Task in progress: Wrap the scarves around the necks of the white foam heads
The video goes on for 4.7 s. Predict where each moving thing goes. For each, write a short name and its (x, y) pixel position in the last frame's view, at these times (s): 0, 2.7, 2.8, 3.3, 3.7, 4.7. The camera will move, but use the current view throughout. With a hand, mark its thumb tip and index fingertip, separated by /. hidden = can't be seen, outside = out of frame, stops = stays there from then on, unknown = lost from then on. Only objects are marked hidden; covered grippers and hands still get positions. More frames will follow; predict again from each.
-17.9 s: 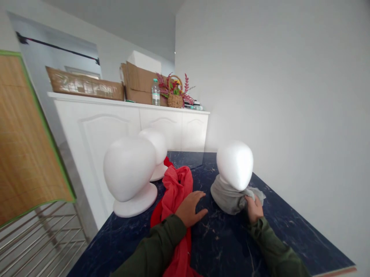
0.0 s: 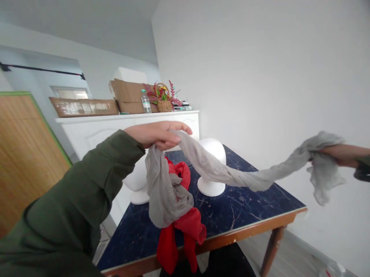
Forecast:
gray scarf: (214, 169) (226, 190) (226, 191) (210, 192) (214, 198) (203, 193)
left hand: (177, 124)/(182, 126) (195, 180)/(199, 179) (198, 183)/(201, 184) (220, 215)/(224, 211) (210, 196)/(207, 190) (190, 185)/(194, 182)
right hand: (307, 149)/(310, 157) (229, 187)/(231, 182) (224, 191)/(224, 189) (213, 192)/(209, 193) (221, 186)/(212, 187) (232, 180)/(234, 181)

